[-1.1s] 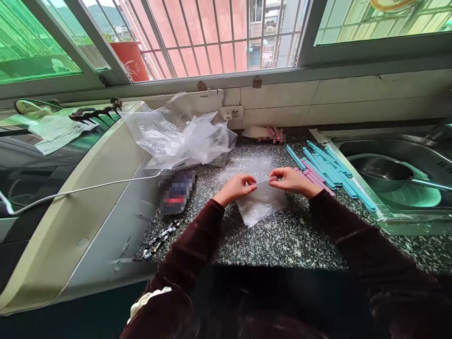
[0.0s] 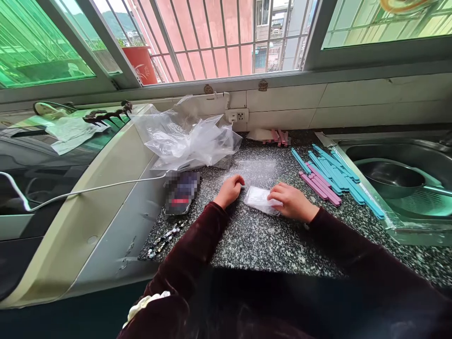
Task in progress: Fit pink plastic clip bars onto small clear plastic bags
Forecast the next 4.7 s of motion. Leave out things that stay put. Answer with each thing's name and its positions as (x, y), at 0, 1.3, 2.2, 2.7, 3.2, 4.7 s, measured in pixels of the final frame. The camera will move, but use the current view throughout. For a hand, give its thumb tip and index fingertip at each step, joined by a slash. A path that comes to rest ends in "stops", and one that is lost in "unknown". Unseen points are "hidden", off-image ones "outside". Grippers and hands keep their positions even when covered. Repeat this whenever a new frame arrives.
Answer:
small clear plastic bag: (261, 200) (260, 203) (269, 206) (264, 203) (263, 207) (257, 197)
left hand: (238, 185)/(245, 186) (258, 188)/(257, 190) (263, 194)/(256, 199) (264, 193)/(262, 195) (268, 196)/(263, 195) (258, 193)/(259, 190)
right hand: (270, 204)/(267, 202) (269, 200)/(274, 204) (270, 190)/(271, 192) (272, 188)/(275, 192) (271, 192)/(272, 195) (285, 185)/(288, 187)

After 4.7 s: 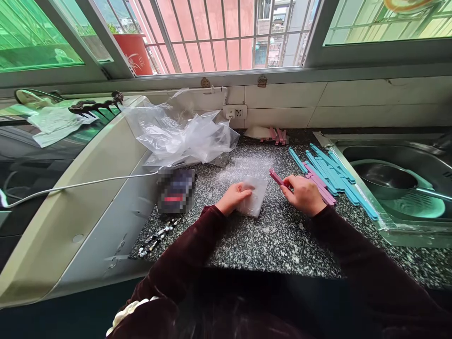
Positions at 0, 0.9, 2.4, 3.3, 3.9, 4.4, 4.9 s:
small clear plastic bag: (253, 196) (251, 200) (253, 204) (254, 203) (248, 198) (245, 196) (243, 195)
pink plastic clip bar: (280, 181) (259, 189) (258, 191) (262, 189) (274, 184) (278, 182) (278, 181)
left hand: (254, 192)/(255, 189) (256, 186)/(254, 190) (252, 184)/(254, 191) (253, 182)/(256, 189) (244, 177)/(244, 184) (241, 175)/(243, 181) (238, 173)/(239, 179)
right hand: (281, 185)/(284, 187) (272, 192)/(273, 184) (268, 196)/(268, 194) (271, 194)/(267, 190) (282, 186)/(277, 183) (284, 183)/(280, 181) (284, 182)/(281, 178)

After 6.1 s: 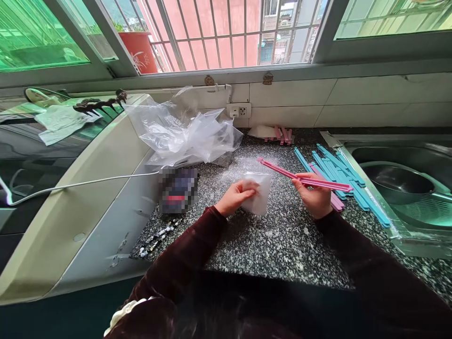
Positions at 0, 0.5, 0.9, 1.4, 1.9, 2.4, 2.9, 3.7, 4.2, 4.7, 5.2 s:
small clear plastic bag: (258, 193) (259, 200) (258, 200) (257, 203) (255, 202) (253, 200) (257, 204) (256, 208) stops
pink plastic clip bar: (300, 179) (285, 190) (281, 190) (279, 193) (277, 192) (274, 189) (272, 193) (265, 191) (262, 190) (264, 193) (265, 196)
left hand: (258, 192)/(257, 187) (261, 192)/(262, 195) (262, 192)/(264, 192) (261, 189)/(263, 193) (256, 185)/(255, 189) (253, 184)/(252, 188) (260, 189)/(257, 195) (263, 191)/(263, 196) (263, 193)/(261, 193) (260, 188)/(254, 195) (261, 191)/(257, 199)
right hand: (292, 179)/(293, 177) (278, 191)/(279, 190) (276, 193)/(276, 192) (274, 194)/(274, 194) (274, 196)/(274, 193) (282, 192)/(282, 189) (277, 195)/(275, 193) (271, 199)/(268, 195) (272, 197)/(270, 194) (270, 198)/(270, 191) (270, 200)/(272, 203)

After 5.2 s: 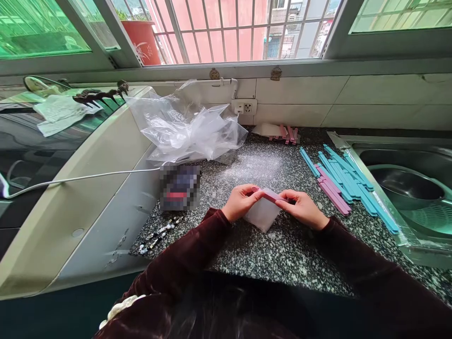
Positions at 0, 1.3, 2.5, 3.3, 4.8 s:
small clear plastic bag: (263, 211) (261, 196) (261, 187) (268, 141) (264, 133)
pink plastic clip bar: (270, 197) (262, 184) (266, 175) (276, 138) (277, 131)
left hand: (266, 192)/(261, 199) (260, 185)/(260, 183) (264, 186)/(260, 185) (261, 143)/(261, 146) (259, 140)/(255, 135)
right hand: (275, 201)/(276, 205) (273, 199)/(275, 196) (277, 184)/(277, 184) (279, 147)/(281, 148) (275, 141)/(279, 141)

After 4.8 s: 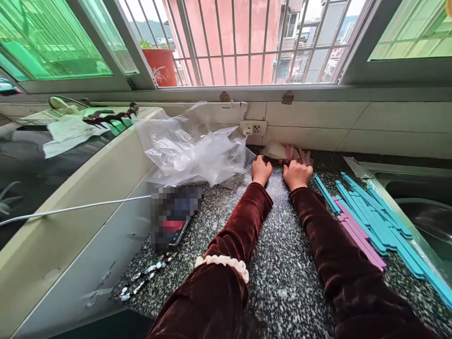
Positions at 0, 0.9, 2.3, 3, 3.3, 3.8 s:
crinkled clear plastic bag: hidden (187, 164) (255, 210) (284, 228) (282, 236) (281, 229)
left hand: (268, 163)/(264, 157) (169, 159)/(173, 155) (240, 222)/(241, 219) (263, 244)/(260, 244) (276, 290)/(264, 257) (253, 207)/(250, 214)
right hand: (286, 166)/(290, 166) (184, 144)/(189, 142) (280, 238)/(282, 244) (309, 263)/(312, 255) (307, 219)/(310, 229) (305, 222)/(310, 229)

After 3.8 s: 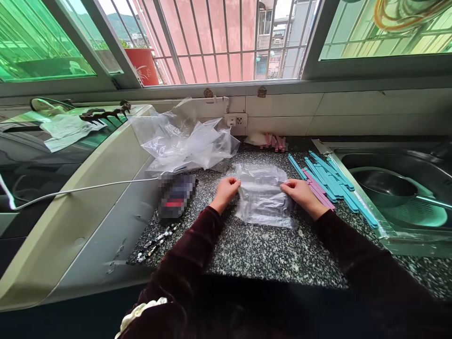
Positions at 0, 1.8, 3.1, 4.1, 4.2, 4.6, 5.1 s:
crinkled clear plastic bag: (263, 195) (267, 198) (262, 198) (266, 214) (269, 218) (274, 221) (272, 194)
left hand: (240, 182)/(238, 188) (247, 228)/(248, 222) (243, 245)/(248, 222) (240, 261)/(244, 233) (237, 265)/(245, 228) (254, 213)/(264, 219) (238, 184)/(254, 197)
right hand: (280, 187)/(284, 192) (282, 164)/(286, 161) (278, 204)/(283, 205) (303, 254)/(304, 258) (308, 253)/(310, 259) (316, 237)/(322, 244) (288, 173)/(294, 178)

